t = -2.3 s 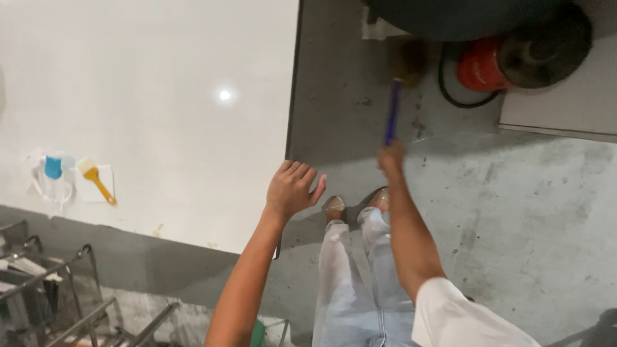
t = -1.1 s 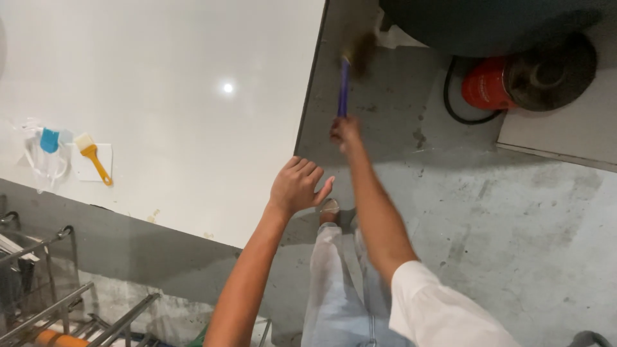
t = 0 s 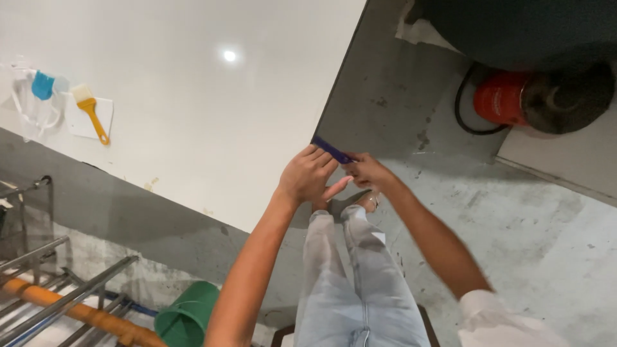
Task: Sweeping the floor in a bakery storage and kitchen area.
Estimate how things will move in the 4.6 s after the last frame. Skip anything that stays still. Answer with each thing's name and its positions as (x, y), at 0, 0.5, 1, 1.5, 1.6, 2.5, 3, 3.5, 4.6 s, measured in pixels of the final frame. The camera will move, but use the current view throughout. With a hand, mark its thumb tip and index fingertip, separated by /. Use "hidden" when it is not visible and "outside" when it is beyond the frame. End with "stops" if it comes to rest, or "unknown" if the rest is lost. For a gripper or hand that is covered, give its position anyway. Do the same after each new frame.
broom with blue handle: (322, 145) (356, 76) (405, 256) (297, 226) (266, 198) (205, 313) (72, 152) (114, 308) (83, 272)
left hand: (351, 177)/(331, 168) (350, 177)/(326, 172) (343, 216)/(336, 214) (196, 285)/(197, 284) (179, 289)/(182, 290) (179, 331)/(188, 330) (183, 308)/(192, 307) (147, 306)/(156, 304) (103, 318)/(110, 316)
right hand: (343, 165)/(337, 157) (372, 129)/(376, 110) (424, 320)/(421, 329) (308, 243)/(307, 247) (282, 208)/(277, 211) (226, 291)/(228, 289) (120, 166)/(116, 160) (126, 286)/(132, 285) (91, 256)/(96, 253)

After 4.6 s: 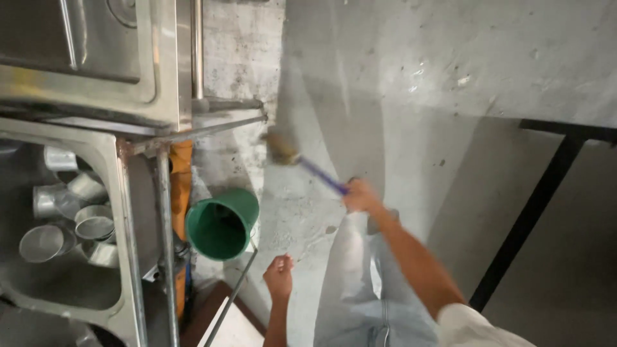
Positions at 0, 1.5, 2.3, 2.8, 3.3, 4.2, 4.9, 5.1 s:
broom with blue handle: (307, 165) (495, 13) (501, 57) outside outside outside outside outside
left hand: (288, 257)/(290, 258) (269, 160)/(270, 167) (343, 100)/(338, 109) (400, 71)/(390, 80) (400, 60)/(391, 71) outside outside outside
right hand: (347, 199)/(347, 195) (489, 71)/(487, 74) (521, 119)/(515, 115) (541, 76)/(546, 75) (572, 30)/(565, 30) outside outside outside

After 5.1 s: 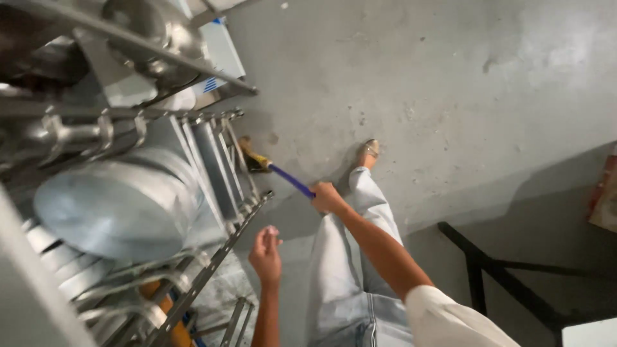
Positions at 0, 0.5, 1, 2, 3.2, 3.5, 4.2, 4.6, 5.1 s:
broom with blue handle: (278, 171) (466, 74) (308, 90) (298, 33) outside outside (321, 25) (570, 4) outside
left hand: (274, 232)/(274, 229) (322, 172)/(321, 168) (405, 110)/(383, 97) (270, 87)/(284, 86) outside outside outside outside unknown
right hand: (319, 201)/(316, 198) (477, 128)/(480, 131) (365, 138)/(364, 129) (359, 87)/(352, 82) (306, 29)/(299, 19) outside (370, 76)/(365, 68) (591, 53)/(581, 61) (481, 46)/(480, 28)

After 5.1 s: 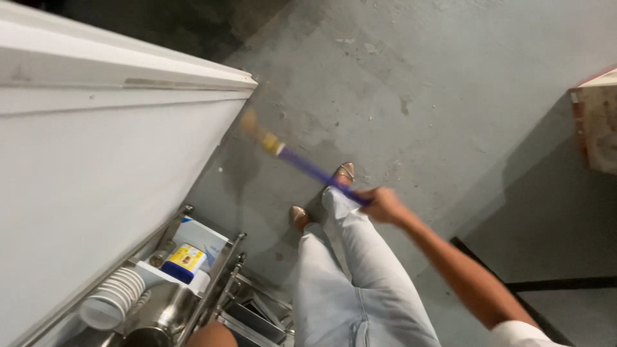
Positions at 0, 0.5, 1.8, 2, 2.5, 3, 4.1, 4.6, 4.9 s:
broom with blue handle: (294, 158) (361, 126) (481, 103) (419, 221) (384, 180) (449, 149) (311, 38) outside outside
left hand: (105, 263)/(53, 191) outside/(8, 114) (313, 181)/(328, 176) (328, 171)/(338, 172) (312, 100)/(320, 108) (331, 67)/(334, 77) (286, 71)/(290, 78) (264, 88)/(269, 91) (306, 106)/(310, 109)
right hand: (363, 211)/(355, 190) (413, 158)/(407, 151) (448, 208)/(462, 194) (389, 302)/(402, 291) (365, 183)/(365, 186) (375, 195)/(386, 194) (327, 119)/(328, 101) (454, 65)/(455, 59) (399, 62)/(403, 54)

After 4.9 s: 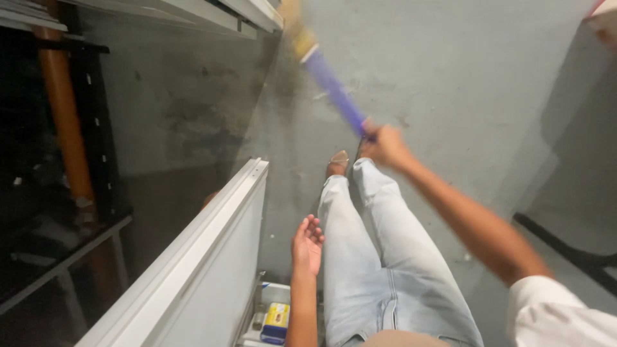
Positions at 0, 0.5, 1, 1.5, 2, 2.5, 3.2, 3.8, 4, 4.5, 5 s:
broom with blue handle: (320, 69) (292, 113) (310, 119) (365, 75) (361, 88) (412, 70) (417, 209) outside outside (427, 184) outside
left hand: (305, 221)/(310, 217) (288, 236)/(293, 229) (310, 224)/(315, 218) (302, 225)/(306, 220) (327, 198)/(332, 194) (313, 181)/(317, 178) (336, 101)/(341, 105) (371, 19)/(369, 42) (404, 90)/(387, 73) (405, 180)/(398, 179) outside
right hand: (365, 144)/(366, 133) (345, 130)/(340, 123) (384, 173)/(384, 168) (433, 106)/(426, 94) (444, 139)/(441, 132) (480, 106)/(473, 95) (399, 254)/(399, 255) (383, 44)/(385, 49) (396, 109)/(389, 102) (401, 247)/(394, 237) (389, 198)/(387, 193)

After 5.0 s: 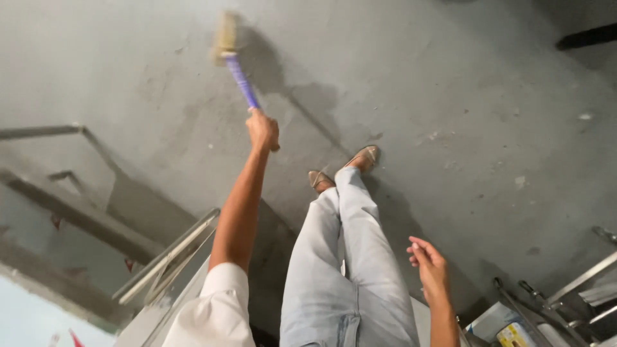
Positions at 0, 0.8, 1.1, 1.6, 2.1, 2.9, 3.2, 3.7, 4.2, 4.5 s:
broom with blue handle: (236, 69) (386, 113) (296, 45) (466, 120) (369, 22) (482, 84) (538, 135) outside outside outside
left hand: (269, 118)/(273, 124) (356, 149)/(359, 145) (299, 99)/(297, 101) (417, 160)/(418, 158) (335, 81)/(340, 75) (410, 156)/(415, 152) (399, 107)/(399, 105) (413, 108)/(411, 114) (381, 118)/(386, 125) (385, 111)/(388, 116)
right hand: (416, 248)/(412, 241) (415, 246)/(410, 242) (402, 240)/(398, 235) (394, 241)/(388, 238) (373, 204)/(371, 201) (418, 155)/(418, 158) (516, 154)/(521, 161) (447, 61)/(440, 57) outside (431, 25)/(436, 20)

